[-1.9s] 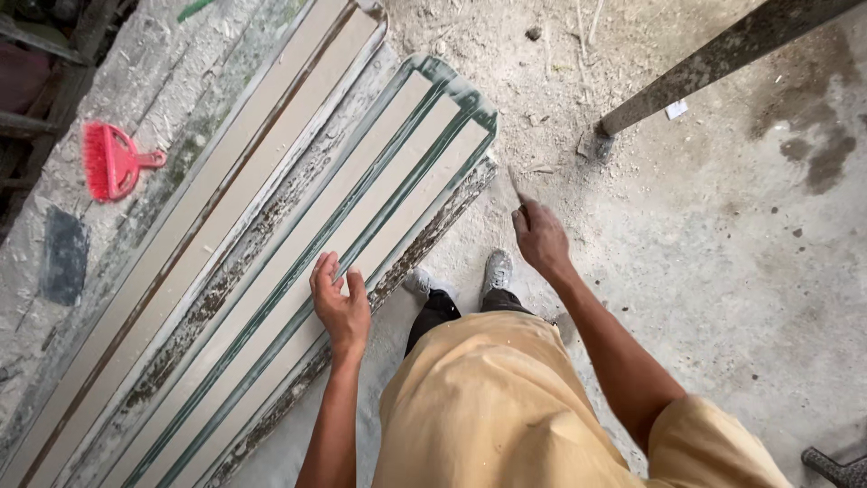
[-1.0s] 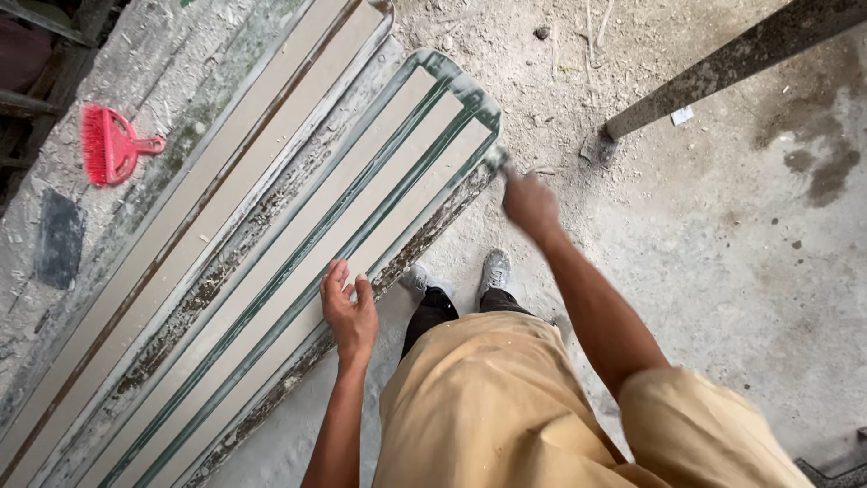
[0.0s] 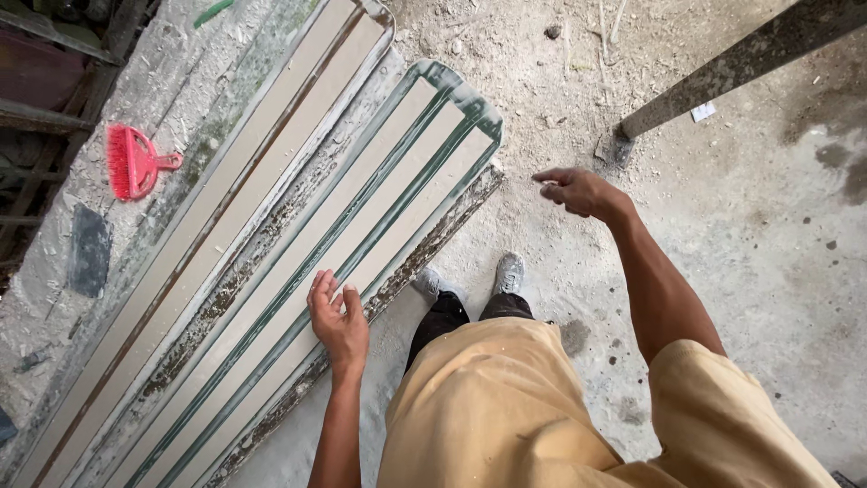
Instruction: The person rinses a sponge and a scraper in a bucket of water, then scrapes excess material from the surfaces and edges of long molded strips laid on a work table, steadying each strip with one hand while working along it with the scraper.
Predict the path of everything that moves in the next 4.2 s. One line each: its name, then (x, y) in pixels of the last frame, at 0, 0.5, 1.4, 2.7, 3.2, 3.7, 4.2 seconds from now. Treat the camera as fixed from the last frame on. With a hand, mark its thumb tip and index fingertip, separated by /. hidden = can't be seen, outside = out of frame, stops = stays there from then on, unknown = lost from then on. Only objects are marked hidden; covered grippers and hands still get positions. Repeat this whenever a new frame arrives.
small metal scraper with red handle: (536, 183) (510, 170) (494, 186) (528, 160) (499, 219) (384, 305) (485, 201)
left hand: (350, 287)/(331, 271) (369, 271)/(349, 253) (386, 274)/(370, 258) (378, 271)/(362, 254) (351, 283)/(335, 268) (334, 312)/(317, 300) (342, 314)/(326, 301)
right hand: (539, 191)/(532, 177) (519, 181)/(509, 169) (502, 178)/(492, 170) (529, 149)/(538, 130) (493, 230)/(492, 223) (369, 307)/(390, 284) (474, 215)/(489, 189)

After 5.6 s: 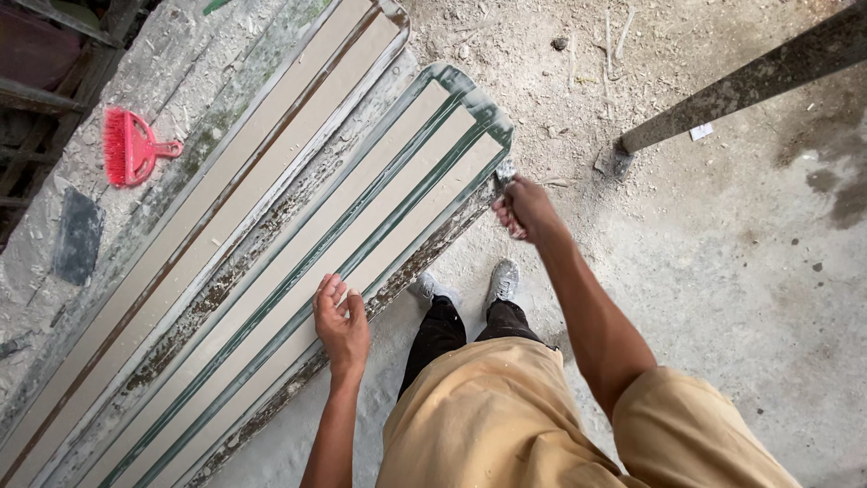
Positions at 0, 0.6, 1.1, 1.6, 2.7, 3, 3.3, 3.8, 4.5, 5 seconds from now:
small metal scraper with red handle: (507, 182) (511, 181) (593, 141) (477, 243) (453, 222) (407, 263) (413, 257) (356, 304) (255, 394) (191, 461)
left hand: (354, 292)/(337, 275) (358, 295)/(341, 279) (359, 304)/(341, 289) (333, 338)/(314, 327) (351, 350)/(336, 342) (352, 350)/(338, 342) (338, 357)/(329, 347) (313, 366)/(308, 356) (263, 411)/(261, 404) (194, 484)/(193, 471)
right hand: (512, 187)/(510, 171) (521, 197)/(513, 182) (594, 147)/(595, 150) (494, 253)/(479, 239) (470, 228)/(457, 217) (427, 258)/(408, 245) (432, 261)/(416, 245) (362, 313)/(355, 298) (265, 402)/(264, 389) (195, 469)/(189, 456)

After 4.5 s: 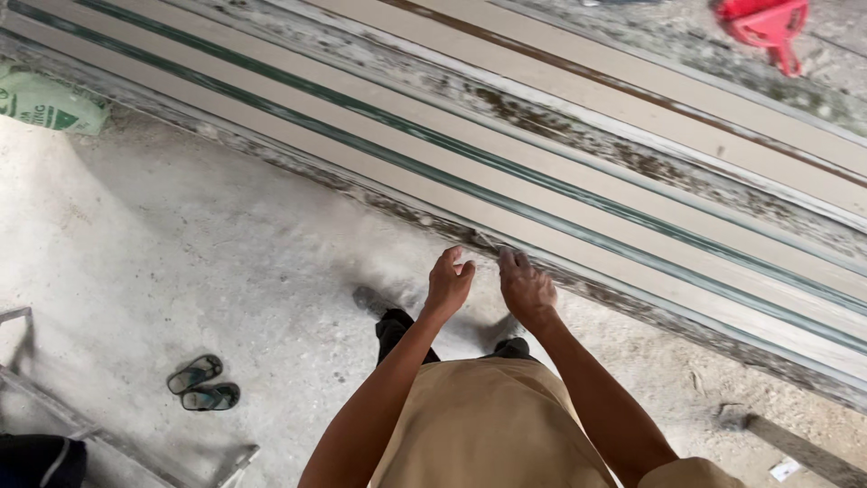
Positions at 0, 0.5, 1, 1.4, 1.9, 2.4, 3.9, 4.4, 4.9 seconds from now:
small metal scraper with red handle: (499, 252) (382, 206) (281, 167) (188, 131) (47, 75) (170, 169) outside outside outside
left hand: (472, 262)/(459, 247) (351, 216)/(344, 199) (248, 177)/(247, 167) (175, 150)/(178, 143) (59, 117)/(70, 110) (25, 129)/(42, 124) outside outside outside
right hand: (502, 269)/(506, 258) (379, 216)/(384, 200) (278, 181)/(284, 165) (187, 143)/(189, 126) (43, 100)/(52, 70) (158, 177)/(168, 179) outside outside outside

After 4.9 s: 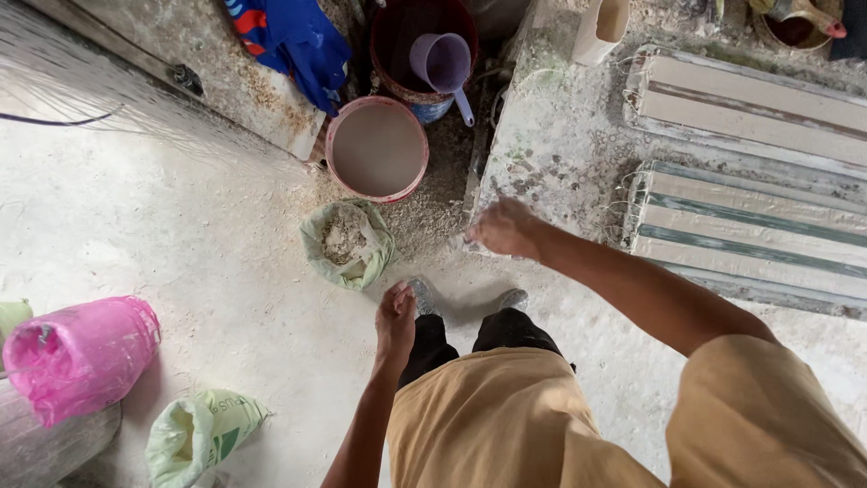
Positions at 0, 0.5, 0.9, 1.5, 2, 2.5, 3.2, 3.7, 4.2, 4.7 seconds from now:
small metal scraper with red handle: (470, 240) (483, 181) (499, 172) (590, 319) (782, 358) outside outside outside outside outside
left hand: (411, 294)/(405, 283) (406, 297)/(400, 285) (404, 291)/(399, 280) (492, 261)/(486, 250) (741, 315)/(731, 297) outside outside outside outside outside
right hand: (504, 226)/(482, 234) (492, 179)/(483, 177) (522, 185)/(523, 172) (583, 336)/(592, 329) (773, 370)/(777, 362) outside outside outside outside outside

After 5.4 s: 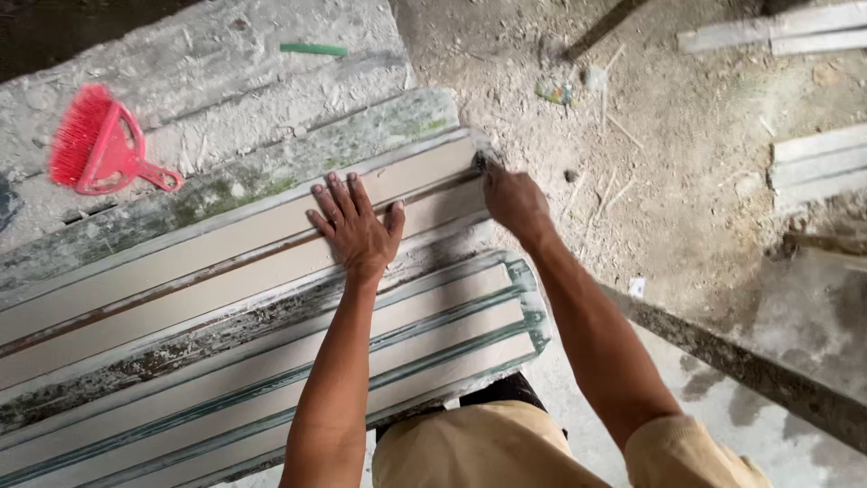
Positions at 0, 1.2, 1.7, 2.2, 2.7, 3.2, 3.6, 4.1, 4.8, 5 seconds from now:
small metal scraper with red handle: (485, 165) (471, 140) (481, 148) (488, 176) (496, 220) (515, 233) (510, 232) (494, 230) (522, 183) (484, 187)
left hand: (396, 205)/(349, 176) (395, 207)/(349, 177) (392, 209)/(346, 179) (403, 219)/(348, 178) (408, 223)/(347, 169) (386, 212)/(328, 175) (418, 168)/(391, 142) (415, 174)/(396, 159) (394, 216)/(316, 206) (402, 211)/(322, 197)
right hand: (488, 169)/(485, 165) (479, 154)/(480, 152) (487, 157)/(486, 161) (488, 181)/(486, 174) (495, 224)/(496, 216) (507, 209)/(493, 197) (492, 199)/(471, 198) (485, 212)/(465, 212) (484, 192)/(509, 183) (474, 197)/(488, 201)

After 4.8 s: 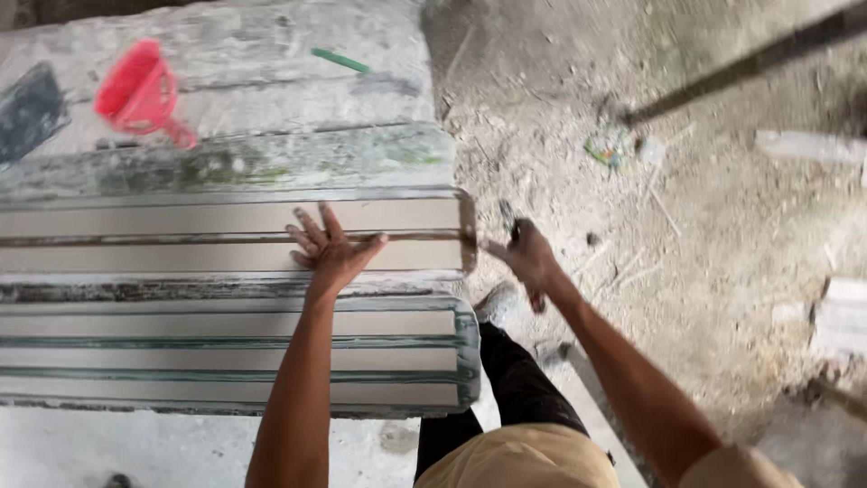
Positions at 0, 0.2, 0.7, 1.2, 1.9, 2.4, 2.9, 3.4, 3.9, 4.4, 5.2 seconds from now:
small metal scraper with red handle: (520, 247) (484, 237) (487, 202) (499, 182) (457, 161) (496, 157) (387, 158) (408, 156) (542, 159) (452, 168) (409, 162)
left hand: (385, 238)/(320, 204) (395, 236)/(329, 198) (391, 210)/(326, 170) (387, 232)/(318, 185) (396, 227)/(322, 180) (397, 227)/(324, 180) (392, 227)/(320, 180) (392, 221)/(315, 177) (393, 224)/(317, 180) (395, 230)/(321, 184) (238, 197)/(182, 186)
right hand: (478, 244)/(508, 242) (470, 244)/(484, 252) (470, 213)/(486, 217) (514, 186)/(491, 170) (460, 168)/(453, 155) (504, 165)/(501, 147) (388, 169)/(385, 151) (393, 159)/(405, 159) (515, 156)/(537, 167) (460, 178)/(448, 165) (409, 177)/(402, 154)

